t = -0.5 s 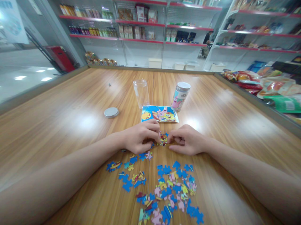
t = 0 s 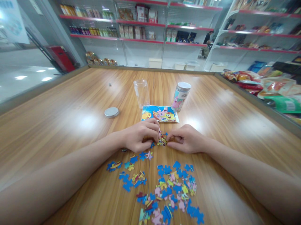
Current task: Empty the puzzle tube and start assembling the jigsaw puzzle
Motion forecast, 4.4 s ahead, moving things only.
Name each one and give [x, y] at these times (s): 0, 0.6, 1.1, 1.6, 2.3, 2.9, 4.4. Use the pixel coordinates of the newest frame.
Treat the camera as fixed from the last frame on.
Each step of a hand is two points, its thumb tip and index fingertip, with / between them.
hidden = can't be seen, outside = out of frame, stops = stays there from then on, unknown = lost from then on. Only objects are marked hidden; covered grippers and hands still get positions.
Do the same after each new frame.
left hand: [150, 143]/[158, 146] [150, 143]/[156, 147] [150, 143]/[156, 147] [150, 143]/[156, 147] [150, 143]/[156, 147] [151, 144]/[157, 148] [151, 142]/[164, 147]
right hand: [169, 145]/[169, 143] [168, 149]/[166, 145] [168, 153]/[165, 146] [168, 152]/[163, 140] [178, 146]/[165, 146] [176, 135]/[167, 134] [174, 143]/[165, 147]

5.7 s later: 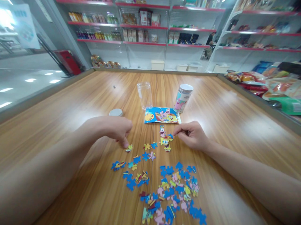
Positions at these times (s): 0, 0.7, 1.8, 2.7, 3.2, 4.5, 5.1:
yellow-green puzzle piece: hidden hidden hidden [178, 186] [176, 185] [175, 181] [175, 161]
left hand: [127, 148]/[118, 143] [146, 146]/[132, 141] [161, 193]/[173, 189] [159, 178]/[154, 180] [164, 190]/[159, 190] [163, 178]/[156, 182] [165, 149]/[164, 149]
right hand: [179, 134]/[174, 137] [178, 138]/[173, 140] [175, 173]/[191, 163] [181, 182]/[190, 167] [181, 180]/[189, 166] [181, 170]/[187, 164] [176, 167]/[186, 160]

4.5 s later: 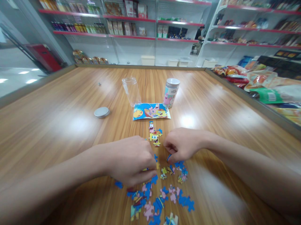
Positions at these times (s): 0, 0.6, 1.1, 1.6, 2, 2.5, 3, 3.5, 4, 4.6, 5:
yellow-green puzzle piece: [164, 173] [164, 154] [165, 142] [164, 141] [164, 142] [165, 142] [164, 142] [162, 141] stops
blue puzzle piece: [169, 157] hidden hidden hidden hidden hidden hidden hidden [172, 146] stops
left hand: [152, 172]/[145, 177] [154, 144]/[154, 144] [153, 139]/[156, 136] [154, 139]/[155, 136] [154, 139]/[156, 136] [154, 139]/[155, 136] [154, 139]/[156, 136] [154, 139]/[156, 136] [154, 143]/[159, 143] stops
right hand: [170, 162]/[176, 156] [165, 160]/[175, 152] [168, 145]/[167, 139] [167, 145]/[169, 141] [167, 145]/[169, 141] [168, 145]/[168, 142] [168, 146]/[168, 143] [166, 145]/[169, 142] [166, 145]/[171, 144] [165, 144]/[172, 144] [166, 145]/[168, 143]

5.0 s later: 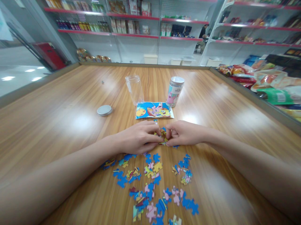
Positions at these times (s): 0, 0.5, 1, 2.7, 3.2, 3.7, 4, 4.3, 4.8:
yellow-green puzzle piece: [165, 141] [166, 139] [165, 137] hidden [170, 155] stops
yellow puzzle piece with white stripe: hidden hidden hidden hidden hidden [121, 145] [121, 147] [123, 147] [127, 145]
left hand: [157, 144]/[164, 143] [157, 143]/[163, 144] [155, 144]/[163, 145] [170, 184]/[166, 187] [128, 152]/[114, 145] [136, 142]/[118, 138] [122, 146]/[108, 142] [122, 143]/[120, 137] [122, 145]/[123, 143]
right hand: [168, 145]/[171, 143] [171, 144]/[173, 140] [169, 143]/[170, 136] [172, 152]/[177, 146] [168, 155]/[178, 145] [168, 149]/[177, 144] stops

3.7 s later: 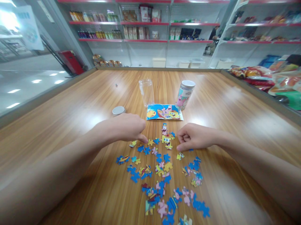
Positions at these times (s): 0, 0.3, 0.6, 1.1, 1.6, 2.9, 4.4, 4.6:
yellow puzzle piece with white stripe: [133, 144] [133, 145] [135, 146] [138, 144] [141, 140] [155, 137] [174, 142] [173, 145]
left hand: [146, 142]/[131, 137] [134, 145]/[122, 139] [134, 142]/[132, 136] [134, 144]/[135, 142] [139, 143]/[138, 138] [156, 140]/[153, 137] [172, 150]/[170, 148] [166, 146]/[167, 147]
right hand: [178, 151]/[187, 146] [178, 150]/[187, 146] [178, 150]/[187, 146] [178, 150]/[187, 146] [178, 149]/[187, 146] [178, 150]/[187, 146] [177, 143]/[180, 146] [177, 148]/[182, 149]

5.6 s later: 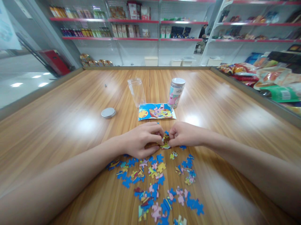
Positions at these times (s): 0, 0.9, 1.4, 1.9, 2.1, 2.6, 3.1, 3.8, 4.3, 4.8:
yellow-green puzzle piece: [174, 155] [174, 155] [177, 157] [177, 154] [177, 150] [174, 139] [173, 140] [173, 141] [170, 139] [169, 139]
right hand: [171, 145]/[177, 145] [174, 153]/[180, 148] [181, 160]/[174, 153] [180, 158]/[176, 153] [180, 154]/[177, 149] [178, 144]/[178, 138] [177, 143]/[175, 138] [175, 143]/[176, 139] [173, 141]/[174, 137] [173, 141]/[173, 137]

